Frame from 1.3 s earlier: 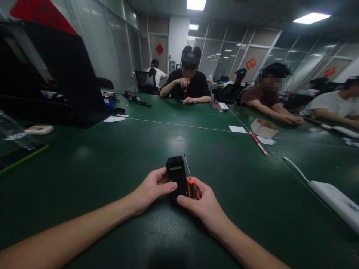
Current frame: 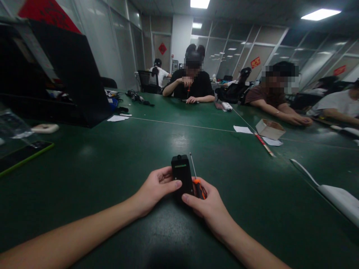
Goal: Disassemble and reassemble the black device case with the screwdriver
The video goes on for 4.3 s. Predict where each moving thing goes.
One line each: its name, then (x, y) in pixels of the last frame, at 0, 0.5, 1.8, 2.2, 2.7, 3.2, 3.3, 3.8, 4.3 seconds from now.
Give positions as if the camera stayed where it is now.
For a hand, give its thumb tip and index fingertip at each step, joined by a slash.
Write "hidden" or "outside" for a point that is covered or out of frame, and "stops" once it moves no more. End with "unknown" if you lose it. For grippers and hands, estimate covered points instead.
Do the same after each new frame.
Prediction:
black device case: (182, 176) (181, 179) (172, 156) (169, 151) (166, 155) stops
orange and black screwdriver: (197, 182) (196, 184) (199, 177) (216, 170) (206, 184) (205, 184) (205, 183) (205, 184) (201, 187)
left hand: (182, 183)/(186, 169) (182, 187)/(187, 173) (174, 165)/(179, 164) (170, 159)/(175, 160) (176, 167)/(176, 161) stops
right hand: (182, 194)/(183, 183) (180, 201)/(182, 184) (199, 175)/(193, 167) (217, 174)/(218, 166) (210, 193)/(207, 189) (209, 191)/(205, 189) (210, 191)/(205, 189) (211, 190)/(206, 190) (202, 191)/(197, 186)

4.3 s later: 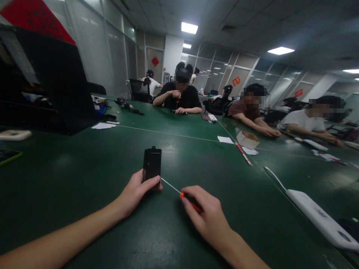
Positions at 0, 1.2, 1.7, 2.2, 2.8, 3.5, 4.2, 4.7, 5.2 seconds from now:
black device case: (152, 166) (159, 181) (159, 181) (159, 176) (158, 172) (155, 167) (157, 169) stops
orange and black screwdriver: (183, 196) (171, 205) (171, 205) (171, 205) (184, 191) (181, 208) (182, 210) (183, 210) (185, 203)
left hand: (159, 176)/(161, 172) (164, 194)/(170, 188) (165, 194)/(172, 191) (165, 190)/(171, 187) (165, 186)/(168, 176) (163, 181)/(163, 173) (164, 183)/(163, 175) stops

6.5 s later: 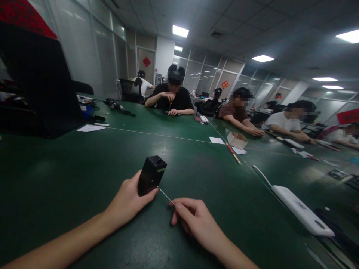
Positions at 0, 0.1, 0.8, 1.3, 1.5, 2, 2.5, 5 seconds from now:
left hand: (158, 188)/(156, 179) (158, 188)/(156, 179) (159, 190)/(155, 181) (159, 191)/(153, 179) (158, 191)/(152, 180) (155, 184)/(149, 178) (158, 188)/(150, 186) unknown
right hand: (173, 204)/(167, 209) (175, 201)/(167, 208) (173, 208)/(169, 204) (173, 213)/(168, 203) (175, 207)/(167, 208) (176, 207)/(169, 199) (173, 210)/(168, 199) (186, 203)/(179, 201)

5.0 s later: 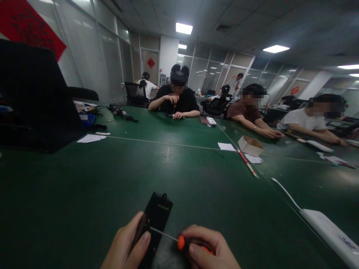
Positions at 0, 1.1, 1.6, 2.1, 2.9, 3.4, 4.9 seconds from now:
black device case: hidden (160, 240) (159, 238) (160, 237) (158, 251) stops
orange and black screwdriver: (183, 242) (194, 262) (189, 253) outside (178, 248) (171, 232) (173, 235)
right hand: (189, 248)/(182, 238) (206, 263)/(215, 251) (214, 268)/(213, 251) outside (185, 250)/(193, 226) (170, 231)/(179, 201) (175, 237)/(189, 196)

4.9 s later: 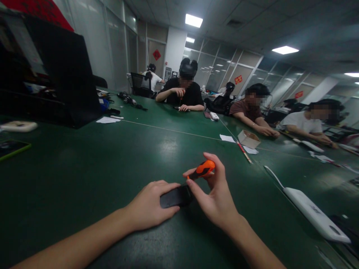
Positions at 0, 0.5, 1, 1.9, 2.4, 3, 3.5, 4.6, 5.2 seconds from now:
black device case: (173, 198) (173, 198) (172, 199) (170, 200) (166, 200) (176, 197) (172, 194) (172, 194) (168, 195)
orange and black screwdriver: (191, 177) (192, 182) (187, 188) (184, 192) (186, 206) (220, 187) (222, 186) (204, 184) (194, 188)
left hand: (178, 209)/(183, 188) (177, 208)/(183, 191) (178, 207)/(180, 198) (179, 206)/(179, 201) (175, 205)/(181, 197) (173, 211)/(186, 193) (183, 201)/(183, 187) (182, 201)/(182, 188) (177, 203)/(179, 188)
right hand: (191, 181)/(204, 152) (192, 183)/(206, 154) (186, 190)/(197, 159) (183, 197)/(186, 168) (178, 209)/(177, 203) (224, 175)/(231, 165) (227, 181)/(240, 171) (208, 173)/(212, 171) (197, 192)/(195, 189)

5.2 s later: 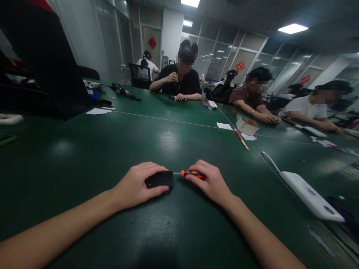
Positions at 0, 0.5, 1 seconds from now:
orange and black screwdriver: (184, 173) (175, 175) (174, 174)
left hand: (166, 188)/(169, 173) (157, 188)/(162, 173) (158, 189)/(163, 172)
right hand: (187, 177)/(185, 174) (181, 179)/(175, 173) (177, 179)/(171, 171)

